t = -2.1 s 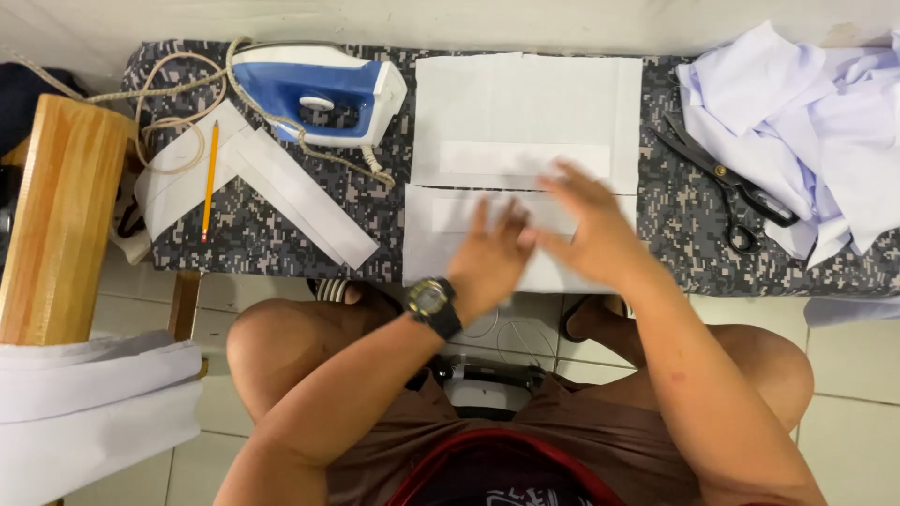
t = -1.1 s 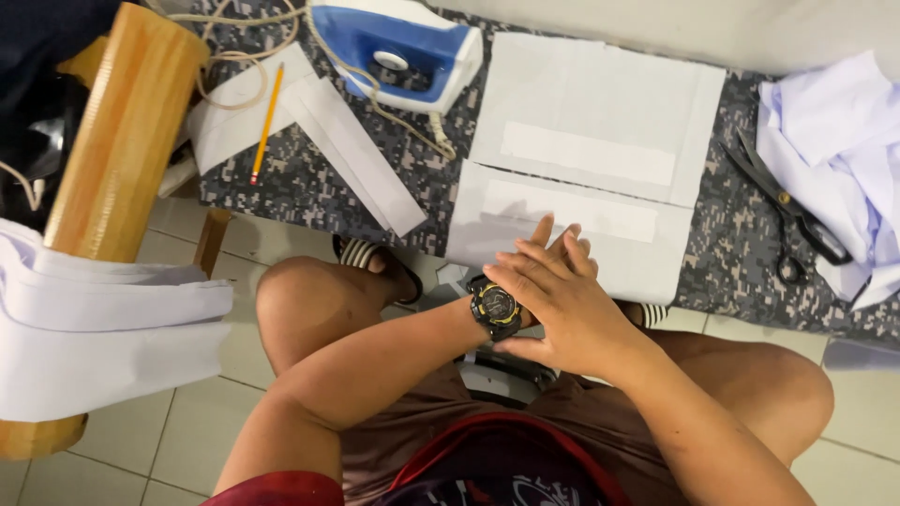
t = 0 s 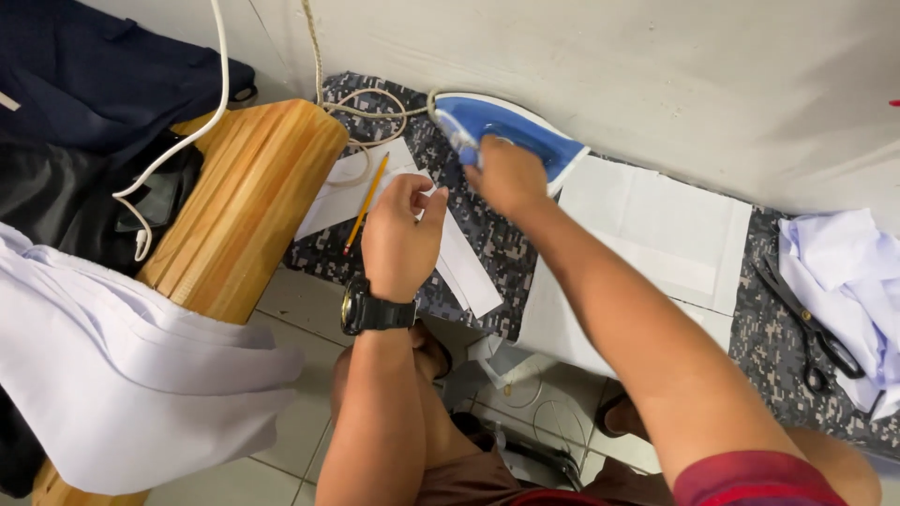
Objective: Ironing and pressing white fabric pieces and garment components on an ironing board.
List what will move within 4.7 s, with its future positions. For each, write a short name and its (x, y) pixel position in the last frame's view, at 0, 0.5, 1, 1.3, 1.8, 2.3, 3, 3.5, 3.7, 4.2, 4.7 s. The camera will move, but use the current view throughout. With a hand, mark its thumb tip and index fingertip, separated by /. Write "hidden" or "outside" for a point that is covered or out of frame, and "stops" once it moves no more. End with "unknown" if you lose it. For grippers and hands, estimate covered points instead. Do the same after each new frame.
blue and white clothes iron: (509, 141) (670, 233) (714, 328) (723, 334) (696, 327) (698, 315) (742, 325) (699, 328) (693, 324) (699, 322) (803, 332)
left hand: (441, 192)/(429, 187) (582, 294)/(573, 273) (628, 311)/(635, 271) (626, 310)/(634, 259) (623, 309)/(630, 263) (616, 306)/(627, 263) (626, 306)/(628, 264) (621, 302)/(628, 262) (623, 303)/(628, 262) (637, 299)/(641, 262) (632, 300)/(639, 259)
right hand: (465, 171)/(485, 160) (680, 212)/(682, 205) (735, 309)/(736, 287) (739, 310)/(742, 286) (713, 299)/(716, 277) (707, 300)/(716, 273) (764, 313)/(772, 281) (713, 312)/(723, 283) (706, 311)/(715, 282) (715, 304)/(721, 278) (842, 321)/(844, 289)

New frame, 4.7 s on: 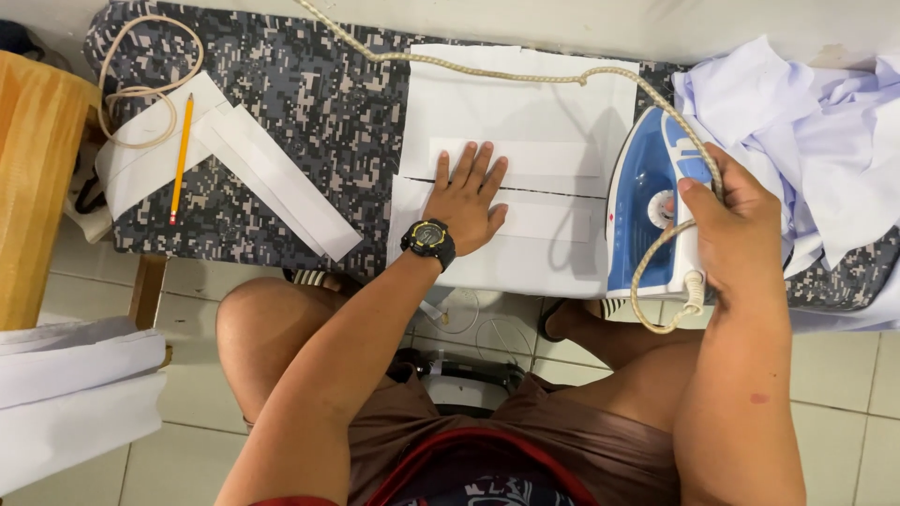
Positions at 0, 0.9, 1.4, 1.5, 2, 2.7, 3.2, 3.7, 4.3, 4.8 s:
blue and white clothes iron: (658, 205) (577, 222) (566, 213) (566, 218) (567, 214) (598, 228) (632, 239) (633, 195) (592, 235) (573, 228)
right hand: (686, 184)/(693, 144) (592, 198)/(602, 167) (576, 187)/(587, 160) (577, 198)/(589, 168) (578, 192)/(588, 164) (613, 210)/(626, 179) (643, 225)/(653, 185) (625, 188)/(637, 150) (593, 244)/(594, 210) (572, 237)/(573, 205)

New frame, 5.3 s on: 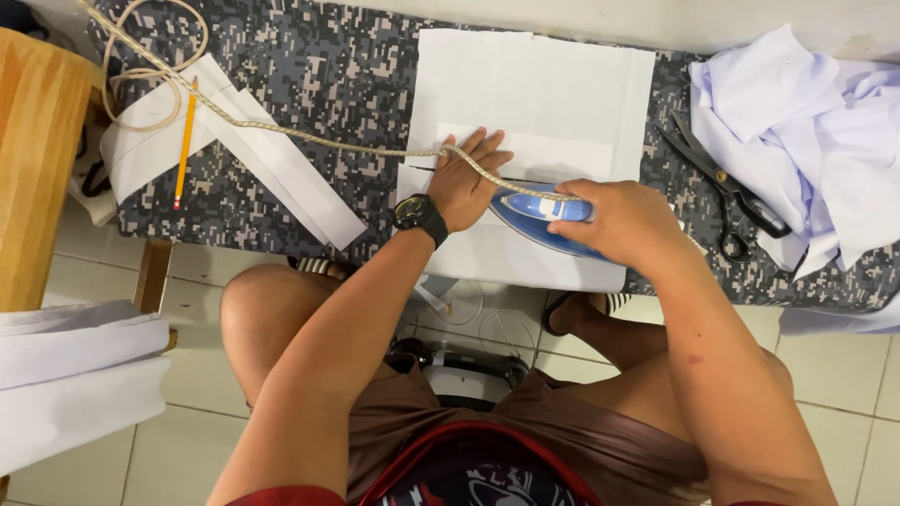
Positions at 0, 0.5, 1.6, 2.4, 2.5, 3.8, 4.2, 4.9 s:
blue and white clothes iron: (564, 218) (560, 219) (540, 213) (509, 207) (506, 206) (474, 209) stops
left hand: (493, 175)/(510, 157) (471, 232)/(476, 194) (538, 312)/(562, 287) (602, 299)/(617, 277) (602, 300)/(616, 278) (592, 303)/(602, 296) (597, 302)/(603, 296) (599, 286)/(600, 279)
right hand: (559, 226)/(562, 194) (558, 226)/(560, 194) (540, 220)/(542, 189) (510, 217)/(512, 185) (507, 216)/(510, 185) (461, 217)/(468, 185) (461, 219)/(467, 187) (453, 217)/(460, 187)

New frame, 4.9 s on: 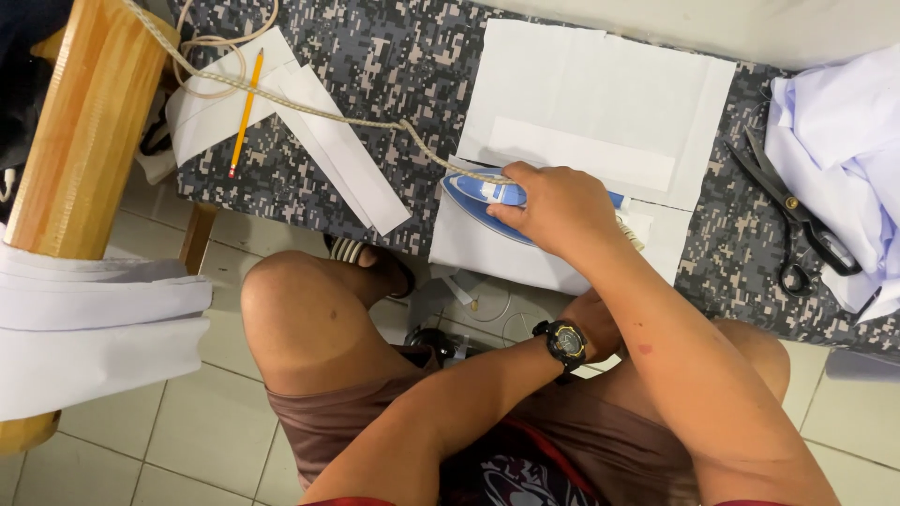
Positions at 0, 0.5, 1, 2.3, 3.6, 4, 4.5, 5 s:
blue and white clothes iron: (520, 202) (511, 200) (522, 204) (590, 217) (622, 223) (598, 219) (561, 214) (520, 208)
left hand: (639, 299)/(641, 291) (639, 288)/(636, 278) (629, 290)/(623, 276) (469, 215)/(454, 196) (529, 264)/(518, 210) (513, 245)/(493, 196) (472, 224)/(452, 182) (461, 232)/(425, 185)
right hand: (501, 210)/(510, 181) (490, 206)/(500, 176) (503, 209)/(512, 177) (594, 226)/(598, 192) (622, 228)/(632, 195) (597, 221)/(608, 189) (554, 220)/(562, 186) (504, 212)/(515, 180)

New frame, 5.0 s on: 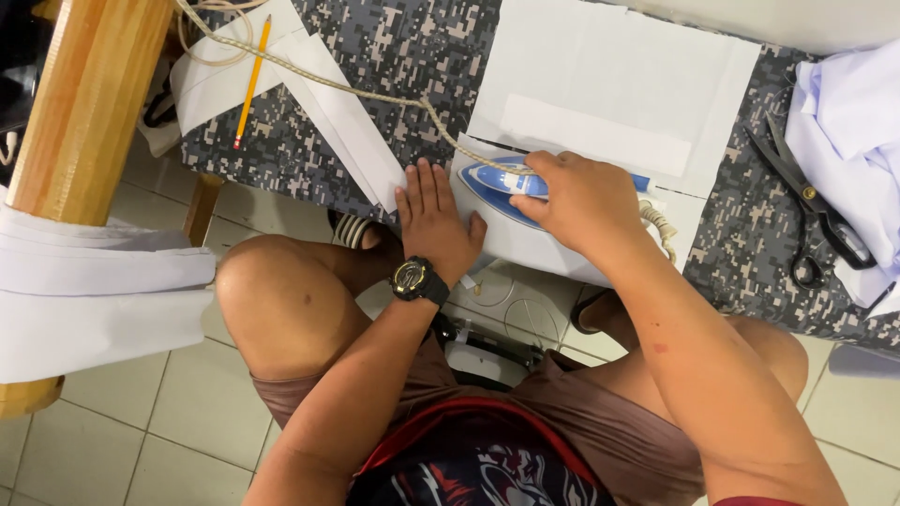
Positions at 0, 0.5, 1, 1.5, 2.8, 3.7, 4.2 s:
blue and white clothes iron: (536, 191) (530, 189) (528, 190) (532, 191) (643, 216) (686, 225) (643, 216)
left hand: (473, 215)/(438, 166) (473, 215)/(433, 168) (472, 215)/(433, 168) (473, 214)/(433, 168) (529, 230)/(508, 181) (514, 203)/(505, 183) (491, 196)/(485, 168)
right hand: (520, 195)/(532, 163) (511, 194)/(523, 165) (509, 194)/(523, 165) (512, 193)/(527, 164) (642, 222)/(654, 187) (690, 233)/(702, 196) (641, 222)/(654, 185)

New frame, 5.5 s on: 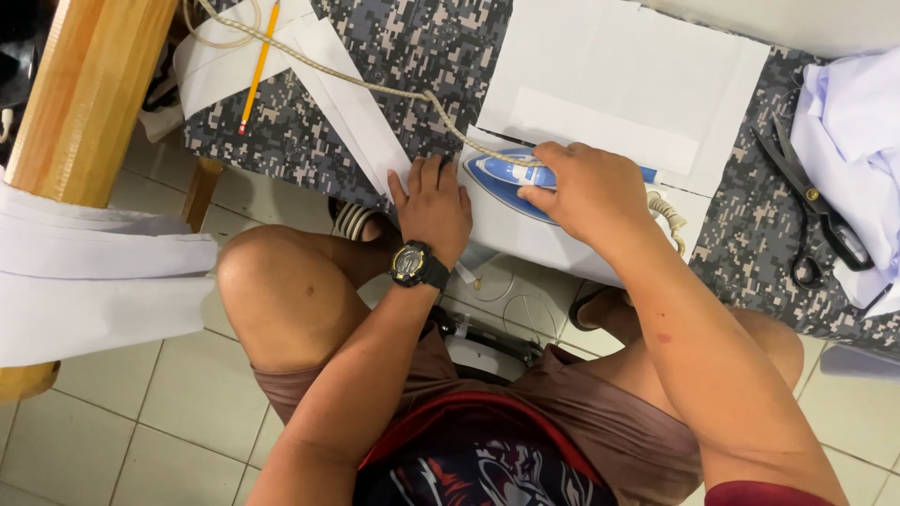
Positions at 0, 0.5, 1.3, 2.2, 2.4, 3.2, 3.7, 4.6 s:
blue and white clothes iron: (541, 184) (539, 183) (554, 187) (522, 171) (539, 176) (612, 203) (650, 215) (695, 227)
left hand: (460, 188)/(450, 165) (458, 186)/(448, 166) (457, 186)/(445, 168) (453, 189)/(445, 179) (452, 188)/(446, 180) (531, 220)/(517, 174) (530, 220)/(517, 173) (593, 254)/(587, 252)
right hand: (529, 190)/(540, 157) (526, 188)/(539, 157) (544, 191)/(559, 160) (498, 168)/(520, 144) (517, 175)/(541, 153) (610, 205)/(627, 173) (649, 218)/(669, 185) (703, 236)/(712, 200)

